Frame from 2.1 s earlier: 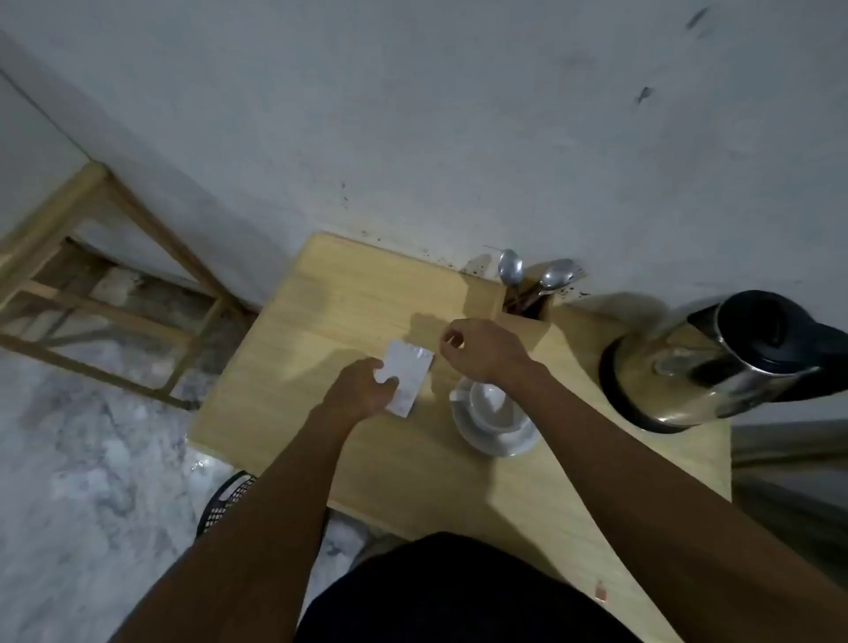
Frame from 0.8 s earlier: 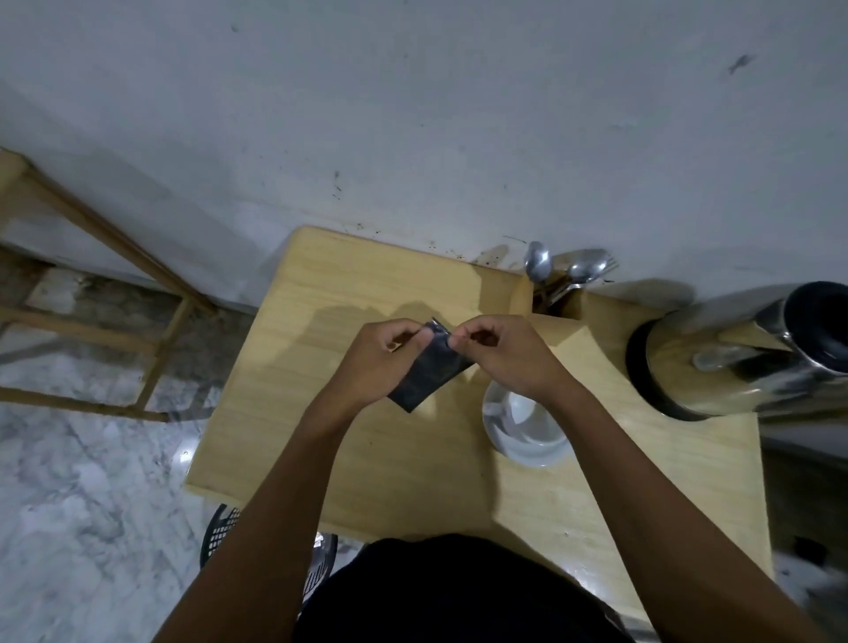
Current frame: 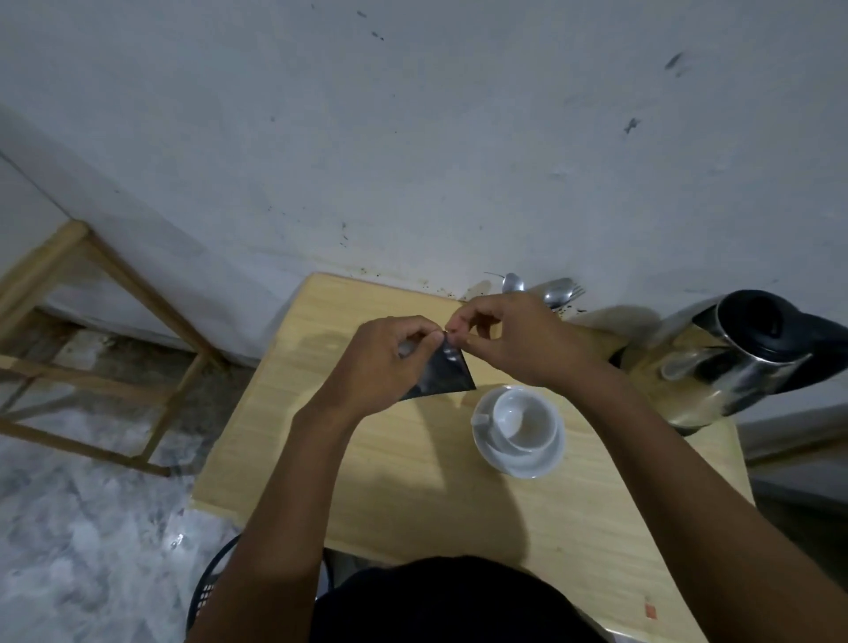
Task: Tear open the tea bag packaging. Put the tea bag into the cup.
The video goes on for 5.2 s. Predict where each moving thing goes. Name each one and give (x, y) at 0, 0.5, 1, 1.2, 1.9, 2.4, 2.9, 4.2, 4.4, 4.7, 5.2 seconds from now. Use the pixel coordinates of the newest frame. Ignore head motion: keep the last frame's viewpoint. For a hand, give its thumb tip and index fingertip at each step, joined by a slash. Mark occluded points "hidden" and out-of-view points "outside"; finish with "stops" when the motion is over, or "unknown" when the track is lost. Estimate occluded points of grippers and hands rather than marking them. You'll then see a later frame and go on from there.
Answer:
silver foil tea packet: (436, 369) (434, 382) (434, 387) (435, 392) (425, 370) (432, 352) (400, 357) (453, 399) (512, 394) (557, 412) (569, 435)
narrow foil strip: hidden hidden hidden hidden hidden hidden (453, 341) hidden hidden (414, 433) (414, 433)
left hand: (439, 332)/(453, 341) (435, 325)/(444, 343) (428, 323)/(448, 336) (427, 320)/(450, 335) (418, 296)/(437, 315) (436, 311)/(443, 335) (388, 309)/(406, 320) (440, 361)/(449, 359) (495, 378)/(504, 380) (533, 398)/(535, 407) (488, 421)/(496, 410)
right hand: (451, 335)/(448, 334) (449, 331)/(449, 332) (443, 328)/(441, 330) (448, 329)/(445, 327) (451, 315)/(445, 314) (455, 311)/(450, 317) (483, 339)/(478, 340) (476, 411)/(471, 415) (539, 410)/(532, 407) (576, 444)/(578, 425) (597, 443)/(595, 436)

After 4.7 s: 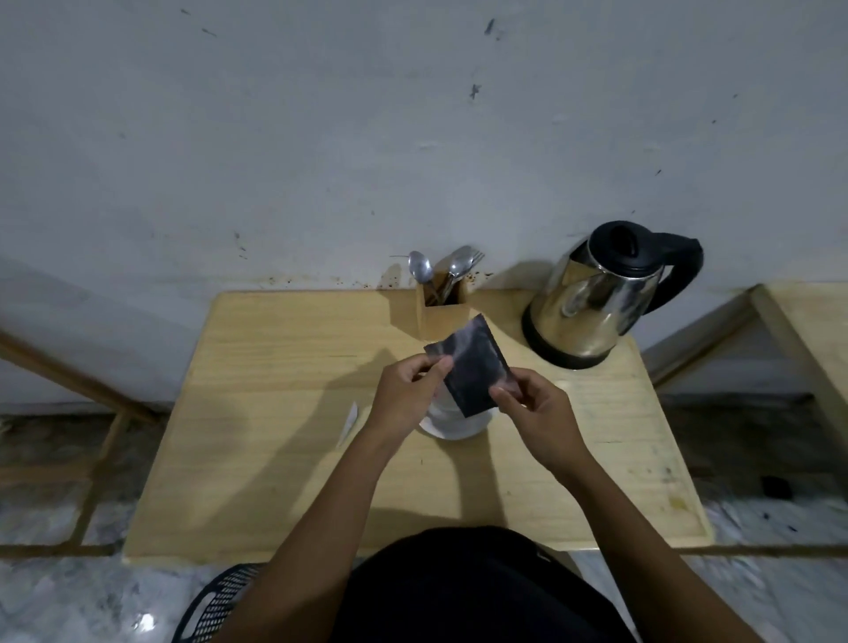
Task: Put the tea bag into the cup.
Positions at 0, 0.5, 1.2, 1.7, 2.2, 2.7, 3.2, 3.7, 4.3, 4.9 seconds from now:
silver foil tea packet: (472, 366) (489, 386) (463, 366) (462, 361) (459, 363) (456, 360) (454, 359) stops
left hand: (447, 359)/(453, 368) (418, 394)/(424, 382) (426, 379)/(420, 356) (428, 368)/(434, 367) (435, 366)/(436, 360) (435, 361)/(438, 357) (439, 360)/(439, 359) stops
right hand: (495, 391)/(493, 374) (515, 386)/(511, 380) (478, 346)/(486, 352) (481, 351)/(480, 346) (484, 354)/(480, 352) (483, 361)/(480, 355) (480, 352)/(478, 346) (478, 359)/(472, 356) (481, 356)/(477, 355) (476, 357)/(470, 358)

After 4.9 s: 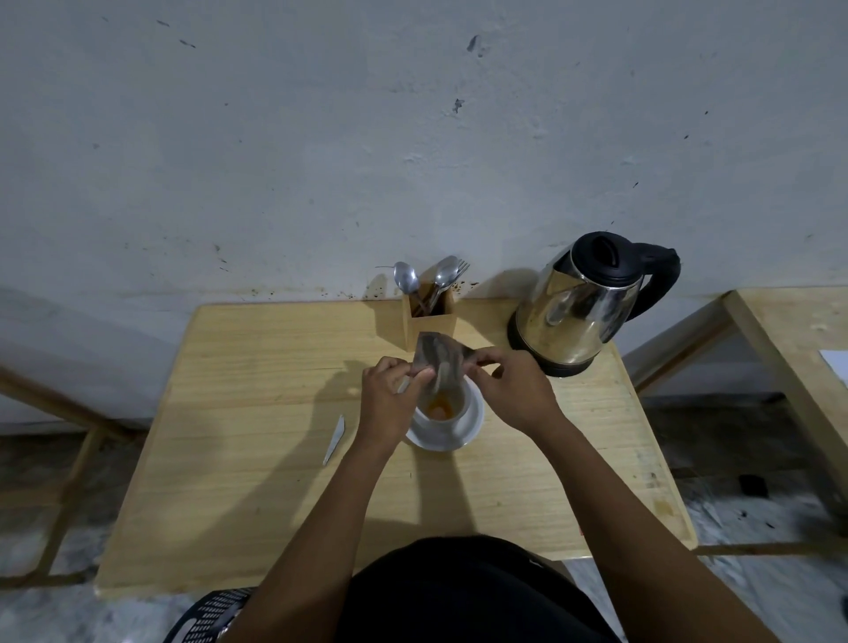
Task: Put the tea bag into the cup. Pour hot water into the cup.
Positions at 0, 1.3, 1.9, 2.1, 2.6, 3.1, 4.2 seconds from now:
silver foil tea packet: (441, 363) (449, 364) (427, 379) (406, 376) (365, 395) (357, 422) (352, 422)
left hand: (430, 371)/(430, 373) (400, 353)/(408, 370) (413, 376)/(419, 391) (407, 386)/(403, 409) (367, 398)/(358, 421) (366, 426)/(344, 403) (412, 393)/(412, 397)
right hand: (464, 368)/(458, 368) (485, 365)/(484, 362) (441, 384)/(434, 383) (418, 384)/(418, 394) (409, 382)/(402, 383) (428, 409)/(452, 366) (539, 382)/(544, 387)

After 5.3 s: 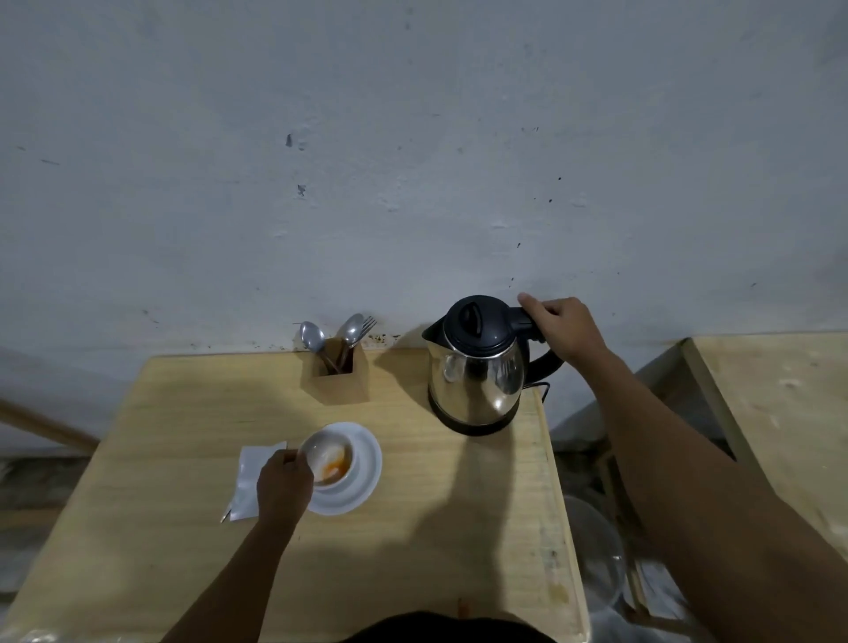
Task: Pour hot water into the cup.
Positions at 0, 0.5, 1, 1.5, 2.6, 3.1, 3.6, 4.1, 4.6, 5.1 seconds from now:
steel electric kettle: (480, 362) (480, 359) (446, 369) (412, 423) (410, 419) (410, 409) (413, 405) (409, 403) (411, 406) (405, 411)
right hand: (520, 294)/(538, 336) (530, 299)/(554, 335) (455, 298)/(504, 330) (345, 381)/(362, 362) (296, 406)/(334, 382) (298, 401)/(336, 371) (301, 399)/(331, 369) (299, 400)/(330, 367) (297, 399)/(331, 362) (300, 404)/(324, 370)

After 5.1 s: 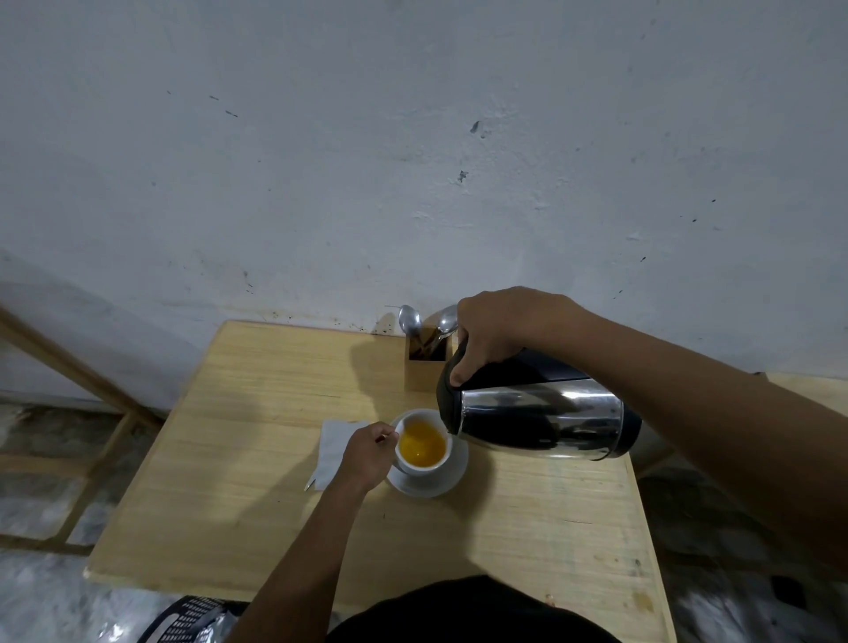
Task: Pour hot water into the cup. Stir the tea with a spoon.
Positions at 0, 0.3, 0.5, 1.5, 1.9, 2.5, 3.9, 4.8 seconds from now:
steel electric kettle: (535, 403) (532, 403) (533, 404) (580, 370) (577, 369) (569, 369) (588, 367) (588, 367)
metal spoon: (412, 327) (412, 327) (412, 327) (412, 327) (412, 327) (412, 327) (411, 324) (480, 327)
right hand: (450, 382)/(477, 352) (448, 381)/(474, 347) (455, 378)/(477, 354) (685, 330)/(671, 371) (669, 340)/(664, 369) (669, 315)/(665, 355) (423, 341)/(431, 349) (457, 334)/(461, 338)

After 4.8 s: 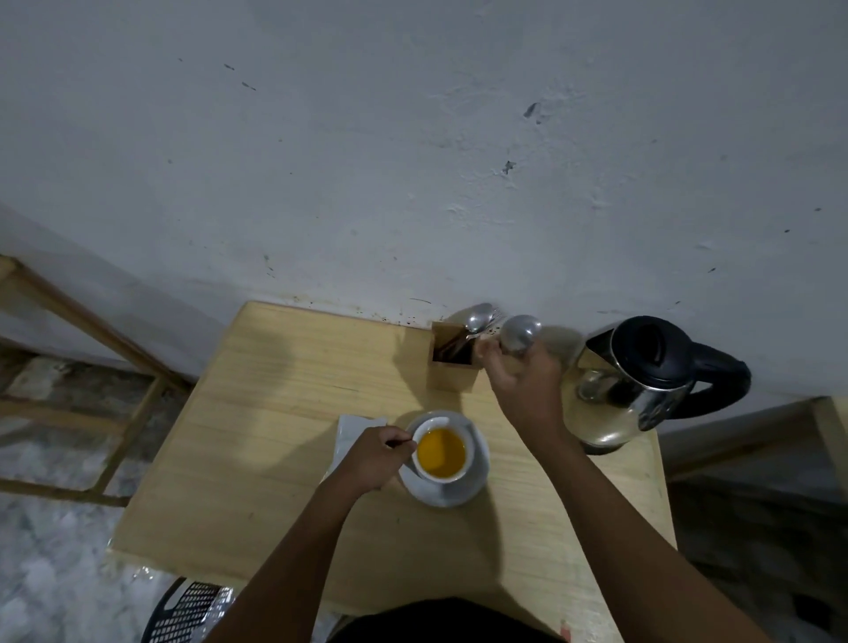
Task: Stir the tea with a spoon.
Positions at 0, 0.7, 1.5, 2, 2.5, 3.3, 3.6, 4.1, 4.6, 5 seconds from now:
metal spoon: (515, 342) (497, 430) (446, 450) (443, 464) (452, 458) (442, 442) (451, 459) (466, 456) (474, 462) (475, 467)
right hand: (489, 346)/(493, 351) (515, 459)/(500, 452) (469, 447)/(465, 448) (459, 449)/(468, 441) (467, 442)/(476, 432) (459, 435)/(462, 432) (468, 450)/(475, 445) (490, 470)/(483, 455) (495, 497)/(492, 478) (491, 494)/(489, 479)

